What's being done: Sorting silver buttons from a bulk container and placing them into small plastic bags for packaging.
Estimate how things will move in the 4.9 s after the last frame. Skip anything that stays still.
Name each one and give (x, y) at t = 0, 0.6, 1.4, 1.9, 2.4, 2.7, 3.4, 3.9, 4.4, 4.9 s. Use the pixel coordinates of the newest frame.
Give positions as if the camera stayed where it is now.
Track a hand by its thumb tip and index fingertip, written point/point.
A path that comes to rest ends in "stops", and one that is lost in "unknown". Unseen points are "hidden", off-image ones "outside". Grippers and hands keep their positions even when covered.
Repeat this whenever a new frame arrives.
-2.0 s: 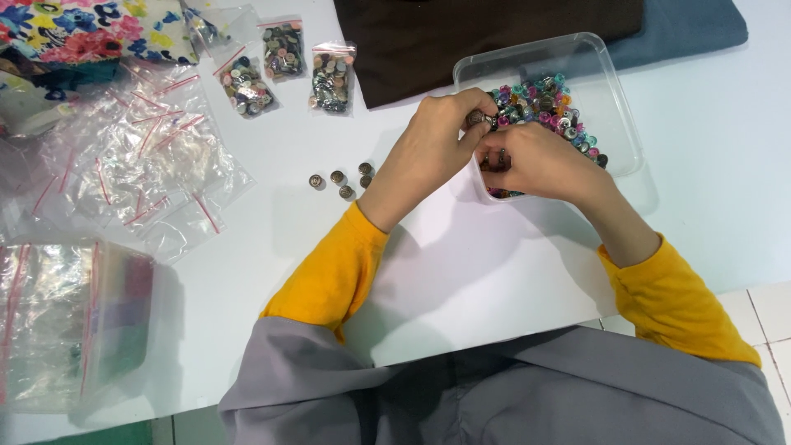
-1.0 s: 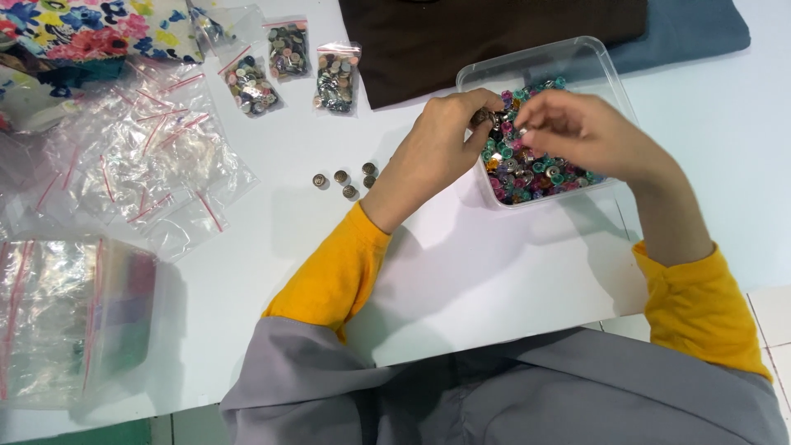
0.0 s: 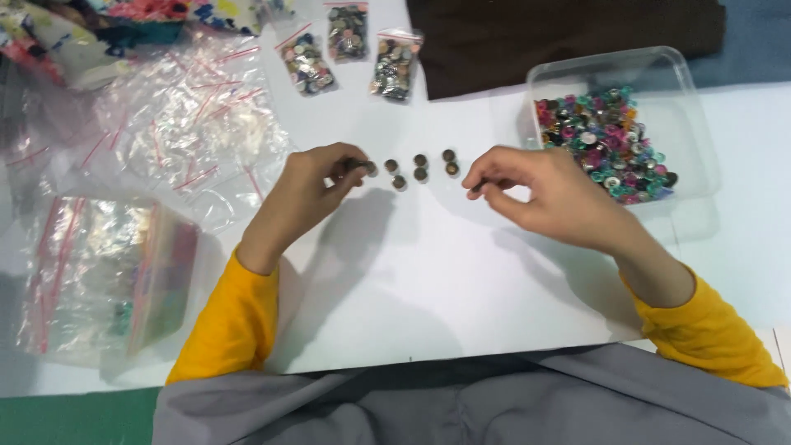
small clear zip bag with red seal: hidden hidden hidden hidden hidden hidden hidden hidden (267, 168) (305, 164)
small bunch of silver buttons: (434, 160) (333, 194) (324, 191) (313, 185) (331, 191) stops
silver button: (477, 185) (378, 187) hidden hidden hidden hidden hidden hidden hidden hidden
left hand: (362, 175)/(370, 162) (348, 200)/(355, 192) (344, 196)/(348, 187) (339, 193)/(332, 180) (349, 202)/(344, 184) (354, 197)/(352, 189) (313, 179)/(299, 176) (279, 202)/(275, 189) (304, 176)/(289, 154) (346, 193)/(314, 155)
right hand: (488, 192)/(469, 185) (384, 184)/(379, 176) (352, 188)/(350, 175) (356, 193)/(355, 184) (352, 171)/(353, 164) (351, 169)/(354, 163) (320, 176)/(322, 165) (299, 197)/(292, 176) (311, 178)/(305, 167) (329, 166)/(322, 171)

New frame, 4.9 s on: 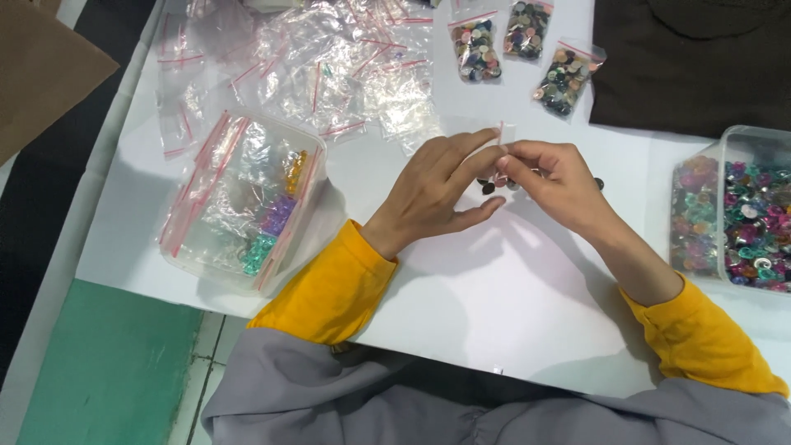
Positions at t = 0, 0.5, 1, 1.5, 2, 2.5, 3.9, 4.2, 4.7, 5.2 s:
small clear zip bag with red seal: (476, 151) (470, 169) (473, 168) (477, 175) (476, 176) (463, 150) (465, 158) (455, 152) (476, 182) (479, 187)
left hand: (502, 191)/(506, 147) (494, 194)/(498, 133) (498, 194)/(495, 128) (501, 201)/(503, 140) (498, 195)/(497, 137) (475, 155)/(480, 118) (463, 152)/(479, 113) (459, 149)/(464, 102) (504, 210)/(499, 137) (508, 210)/(497, 140)
right hand: (498, 160)/(484, 161) (485, 178)/(472, 176) (512, 163)/(499, 158) (501, 172)/(495, 164) (501, 163)/(492, 163) (490, 189)/(478, 181) (456, 220)/(466, 221) (506, 192)/(505, 179) (514, 178)/(505, 164) (527, 177)/(513, 152)

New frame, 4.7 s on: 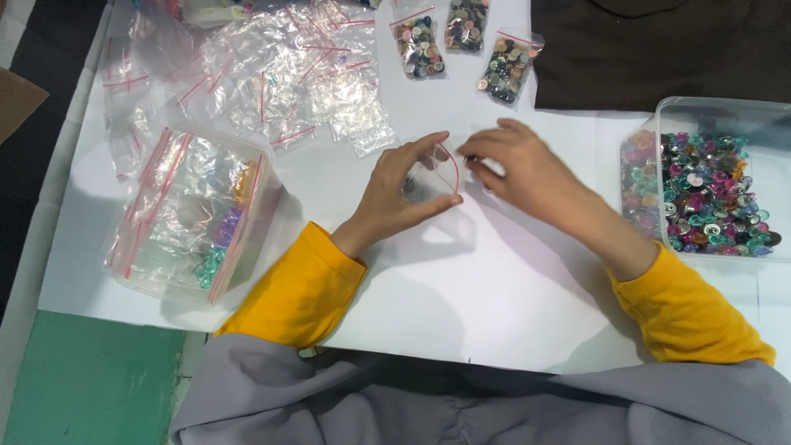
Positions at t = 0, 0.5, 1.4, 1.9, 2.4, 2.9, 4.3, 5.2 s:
small clear zip bag with red seal: (430, 176) (434, 180) (437, 180) (436, 180) (441, 184) (440, 185) (461, 176) (467, 156)
silver button: (517, 165) (517, 165) (475, 163) hidden hidden hidden hidden hidden
silver button: (514, 179) (514, 179) (514, 179) (511, 180) (494, 161) hidden hidden hidden
left hand: (461, 201)/(446, 130) (465, 200)/(446, 133) (464, 203)/(448, 135) (464, 204)/(447, 139) (468, 211)/(454, 144) (466, 209)/(452, 145) (462, 201)/(437, 129) (458, 194)/(452, 170)
right hand: (469, 169)/(459, 156) (474, 166)/(457, 143) (473, 180)/(460, 154) (515, 191)/(504, 168) (492, 172)/(481, 150) (526, 169)/(517, 143) (474, 165)/(467, 158) (463, 167)/(461, 161)

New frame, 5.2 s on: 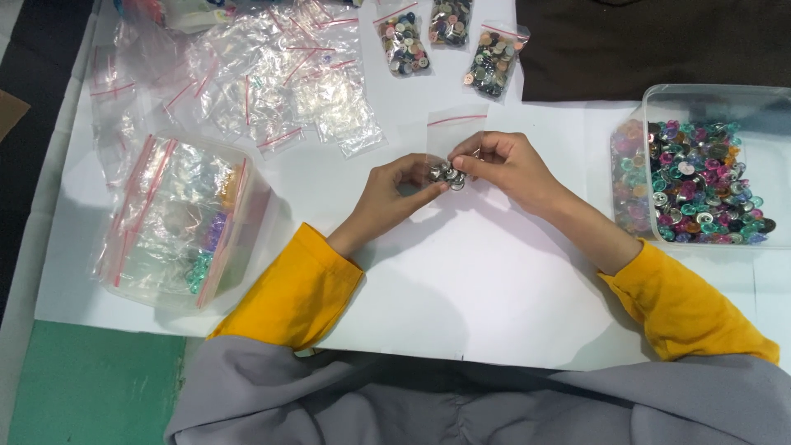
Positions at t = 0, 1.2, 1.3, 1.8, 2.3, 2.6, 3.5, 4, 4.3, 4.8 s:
small clear zip bag with red seal: (455, 151) (458, 161) (458, 161) (455, 166) (454, 159) (442, 149) (447, 159) (455, 159) (454, 166) (452, 199)
left hand: (448, 189)/(441, 165) (447, 194)/(443, 172) (449, 196)/(444, 172) (442, 184)/(440, 168) (448, 185)/(443, 158) (441, 185)/(436, 154) (442, 188)/(435, 177) (452, 192)/(446, 172) (447, 188)/(445, 179) (447, 210)/(436, 202)
right hand: (451, 163)/(449, 157) (447, 179)/(441, 162) (447, 174)/(439, 156) (449, 183)/(444, 160) (440, 174)/(438, 161) (451, 163)/(444, 159) (458, 172)/(449, 162) (448, 172)/(445, 167) (450, 172)/(445, 166) (466, 169)/(457, 169)

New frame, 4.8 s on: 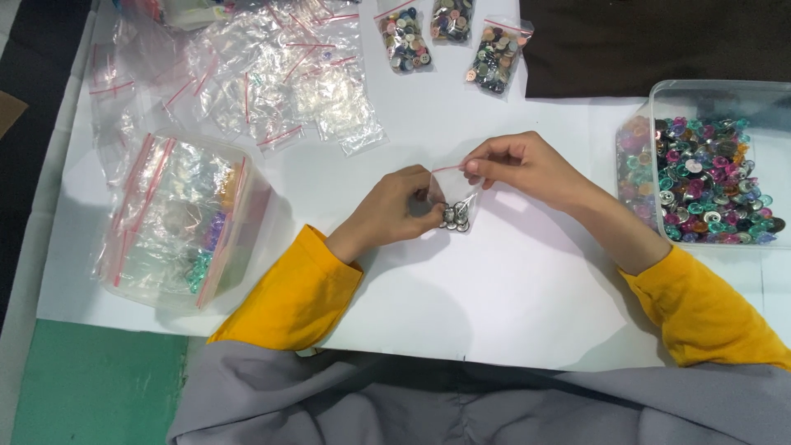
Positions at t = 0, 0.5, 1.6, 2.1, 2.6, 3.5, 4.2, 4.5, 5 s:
small clear zip bag with red seal: (454, 198) (446, 202) (444, 206) (442, 205) (437, 197) (455, 156) (455, 156) (446, 155) (330, 200)
left hand: (448, 209)/(437, 201) (433, 165)/(432, 178) (442, 175)/(437, 184) (443, 175)/(441, 181) (435, 169)/(433, 175) (406, 153)/(407, 142) (439, 174)/(434, 158) (435, 172)/(432, 157) (355, 219)/(341, 219)
right hand: (467, 168)/(458, 167) (463, 171)/(458, 174) (452, 176)/(448, 177) (450, 179)/(448, 180) (452, 169)/(452, 176) (449, 179)/(442, 149) (450, 168)/(441, 159) (441, 167)/(434, 157) (345, 182)/(331, 156)

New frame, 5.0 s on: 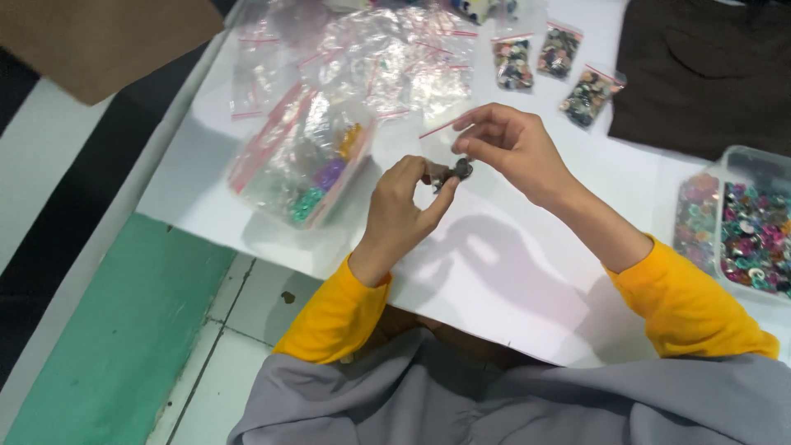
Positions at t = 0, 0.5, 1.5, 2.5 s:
small clear zip bag with red seal: (447, 155) (292, 171) (280, 192) (283, 168)
left hand: (456, 180)/(441, 178) (305, 191)/(294, 199) (282, 211)/(237, 189) (335, 194)/(296, 164)
right hand: (457, 146)/(451, 123) (298, 160)/(282, 132) (310, 187)/(296, 158) (351, 168)/(339, 146)

